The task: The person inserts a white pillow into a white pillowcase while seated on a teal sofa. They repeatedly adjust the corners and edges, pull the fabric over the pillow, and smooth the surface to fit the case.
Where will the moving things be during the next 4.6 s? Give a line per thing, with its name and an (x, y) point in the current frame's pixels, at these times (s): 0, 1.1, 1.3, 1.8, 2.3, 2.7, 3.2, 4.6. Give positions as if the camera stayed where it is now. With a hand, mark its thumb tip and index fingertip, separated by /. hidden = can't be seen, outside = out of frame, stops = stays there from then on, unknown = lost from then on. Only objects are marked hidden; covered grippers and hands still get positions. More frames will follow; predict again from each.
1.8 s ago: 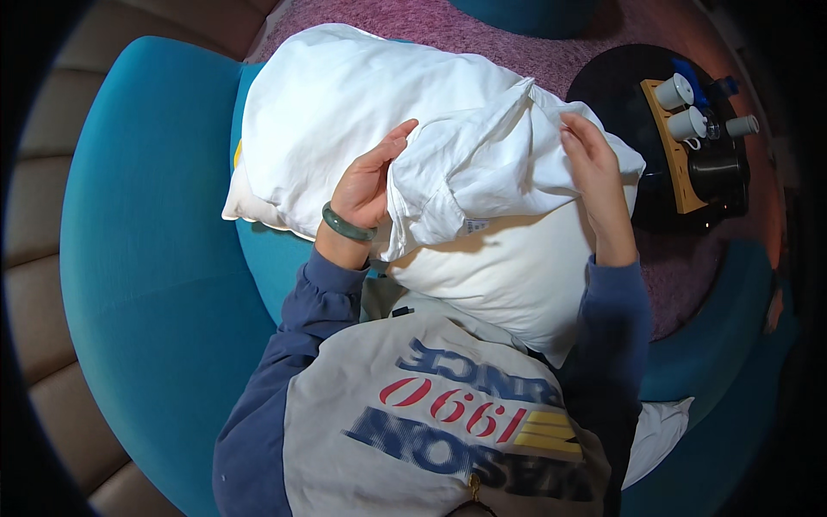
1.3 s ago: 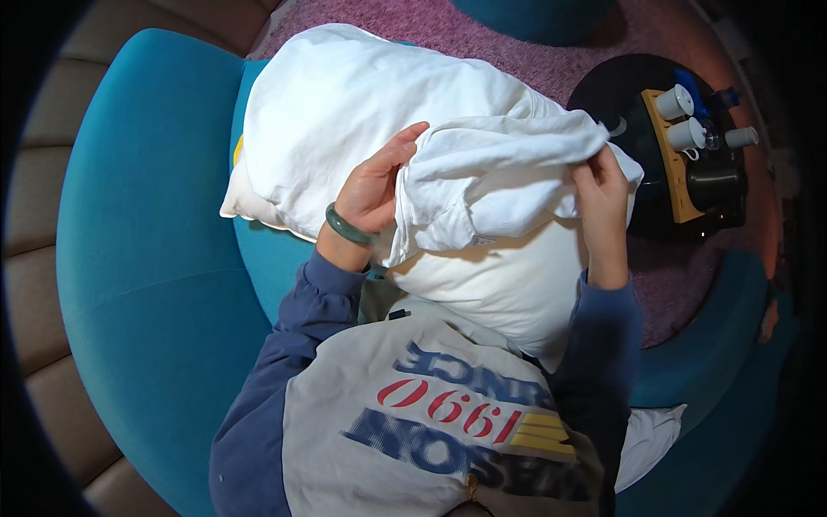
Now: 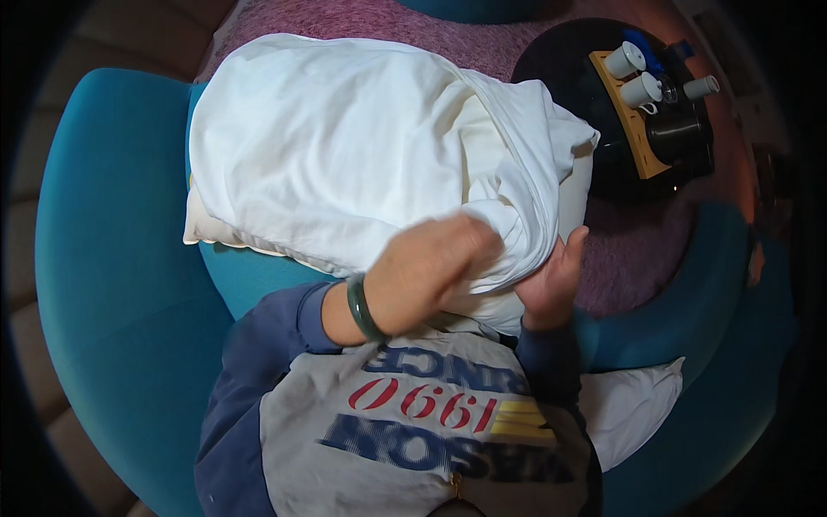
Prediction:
white pillowcase: (388, 155) (386, 140) (385, 136) (384, 144) (395, 159) (407, 154) (418, 155) (351, 131)
left hand: (473, 270)/(496, 238) (410, 166)/(414, 171) (424, 184)/(414, 173) (437, 201)/(432, 199) (473, 340)/(489, 334) (527, 225)/(520, 194) (463, 307)/(471, 299) (511, 152)/(505, 142)
right hand: (584, 228)/(526, 193) (570, 218)/(545, 191) (572, 221)/(547, 194) (571, 226)/(548, 200) (581, 212)/(588, 185) (534, 173)/(542, 162) (577, 189)/(575, 188) (556, 173)/(556, 155)

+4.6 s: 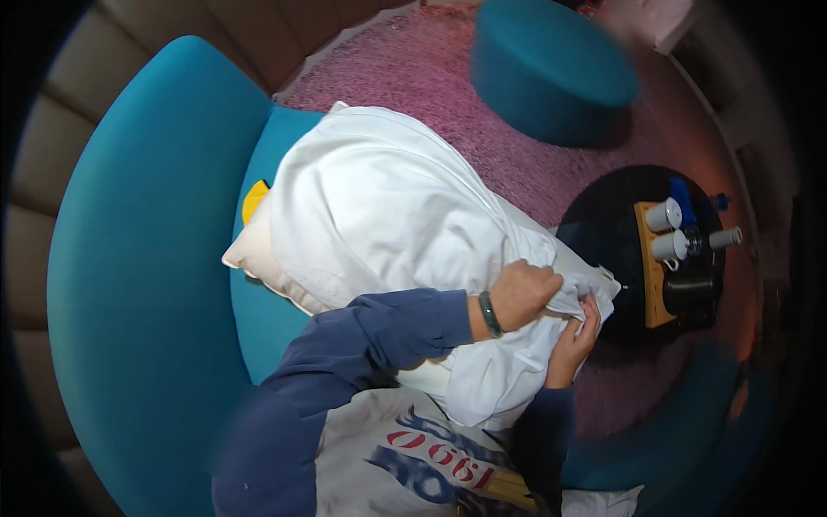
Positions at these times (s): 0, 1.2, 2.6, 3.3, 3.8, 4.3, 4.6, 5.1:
white pillowcase: (420, 233) (469, 294) (468, 293) (466, 289) (463, 286) (461, 266) stops
left hand: (549, 299)/(547, 291) (539, 341)/(558, 331) (540, 318)/(554, 307) (543, 334)/(541, 320) (538, 341)/(547, 322) (561, 289)/(569, 281) (555, 338)/(564, 314) (564, 324)/(583, 282)
right hand: (577, 320)/(582, 304) (536, 366)/(558, 354) (562, 363)/(576, 359) (541, 358)/(563, 349) (558, 334)/(573, 326) (572, 314)/(587, 305) (581, 316)/(597, 307) (570, 321)/(583, 309)

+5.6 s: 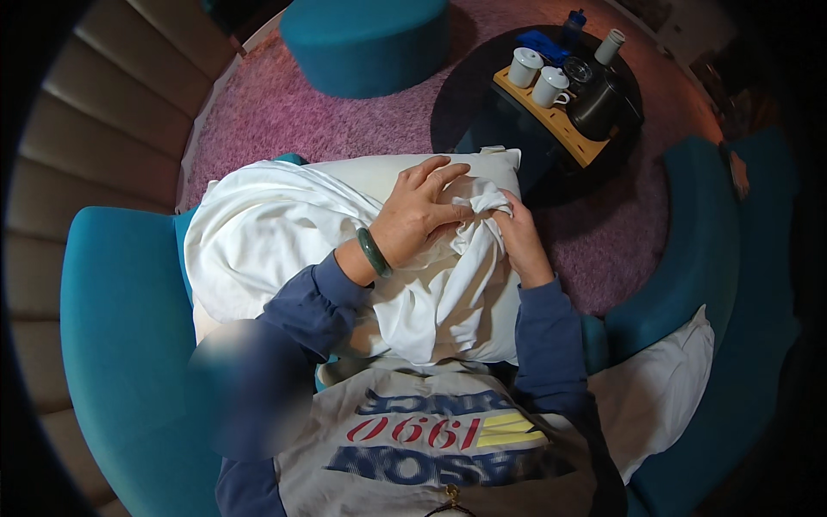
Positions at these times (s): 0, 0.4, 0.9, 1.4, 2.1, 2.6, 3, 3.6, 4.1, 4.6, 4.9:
white pillowcase: (336, 235) (386, 229) (381, 199) (393, 258) (430, 229) (393, 215) (333, 202) (323, 214) (315, 210) (313, 221) (313, 219)
left hand: (453, 225)/(475, 213) (363, 75)/(387, 74) outside (455, 212)/(465, 204) (434, 208)/(452, 193) (366, 121)/(361, 101) (381, 220)/(385, 204) (382, 249)/(377, 231) (364, 242)/(357, 229) (407, 256)/(408, 243) (397, 255)/(389, 242)
right hand: (489, 211)/(483, 192) (493, 209)/(489, 197) (452, 260)/(439, 237) (518, 246)/(516, 238) (516, 262)/(522, 246) (431, 353)/(413, 330) (443, 232)/(440, 202) (436, 220)/(438, 216) (444, 215)/(443, 216) (445, 223)/(434, 226) (453, 215)/(442, 215)

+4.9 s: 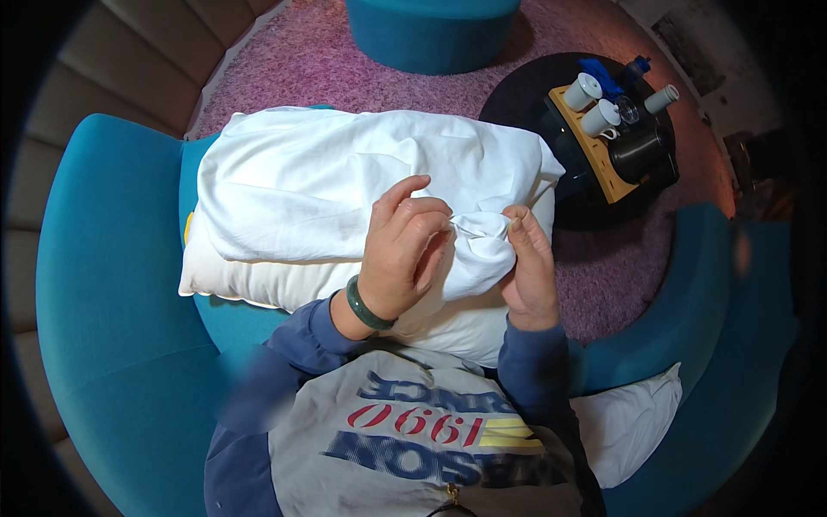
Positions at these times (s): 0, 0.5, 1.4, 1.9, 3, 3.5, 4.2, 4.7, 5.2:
left hand: (447, 242)/(449, 228) (449, 241)/(463, 232) (439, 242)/(451, 228) (440, 246)/(454, 235) (437, 246)/(439, 231) (447, 263)/(450, 236) (445, 252)/(444, 233) (435, 247)/(445, 239) (441, 257)/(442, 244)
right hand: (511, 217)/(499, 215) (500, 221)/(490, 220) (466, 241)/(466, 241) (467, 237)/(463, 243) (458, 241)/(460, 244) (466, 236)/(462, 240) (459, 241)/(456, 233) (453, 252)/(457, 244) (458, 254)/(459, 244)

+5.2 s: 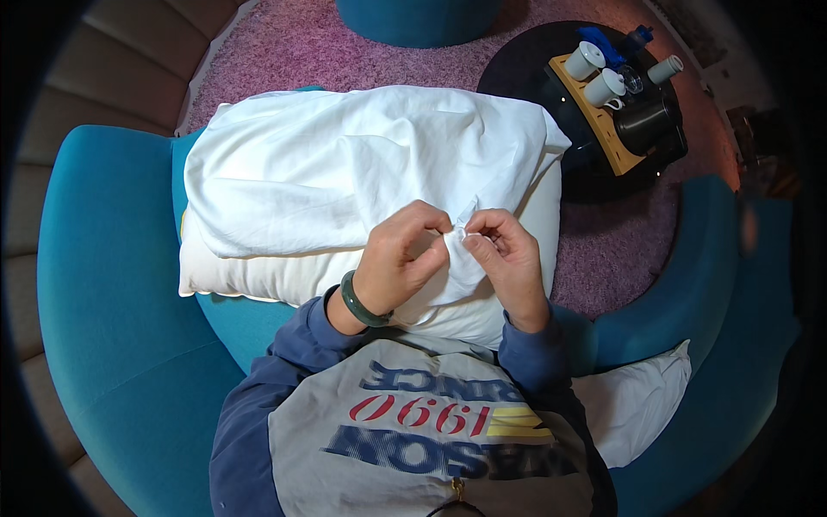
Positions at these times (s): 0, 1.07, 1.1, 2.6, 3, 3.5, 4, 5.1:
white pillowcase: (371, 172) (376, 170) (376, 170) (386, 178) (374, 49) (41, 156) (348, 163) (365, 162)
left hand: (444, 243)/(445, 230) (442, 244)/(450, 228) (443, 244)/(450, 228) (182, 155)/(192, 136) (116, 23)/(123, 18) unknown
right hand: (462, 239)/(463, 229) (466, 235)/(471, 238) (465, 234)/(470, 238) (561, 156)/(557, 154) (679, 15)/(673, 10) unknown

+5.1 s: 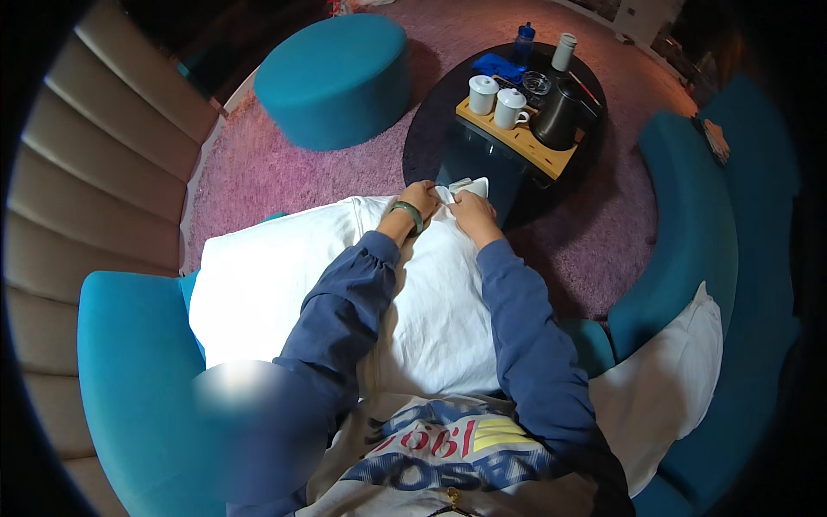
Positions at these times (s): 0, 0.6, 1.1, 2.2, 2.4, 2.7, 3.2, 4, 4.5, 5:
white pillowcase: (329, 265) (334, 278) (330, 285) (328, 293) (329, 290) (328, 289) (328, 287) (330, 284) stops
right hand: (452, 202)/(458, 202) (452, 194)/(455, 191) (448, 198)/(450, 197) (448, 203)/(450, 203) (442, 205)/(445, 206) (444, 203)/(445, 203) (456, 197)/(450, 200) (454, 199)/(449, 202) stops

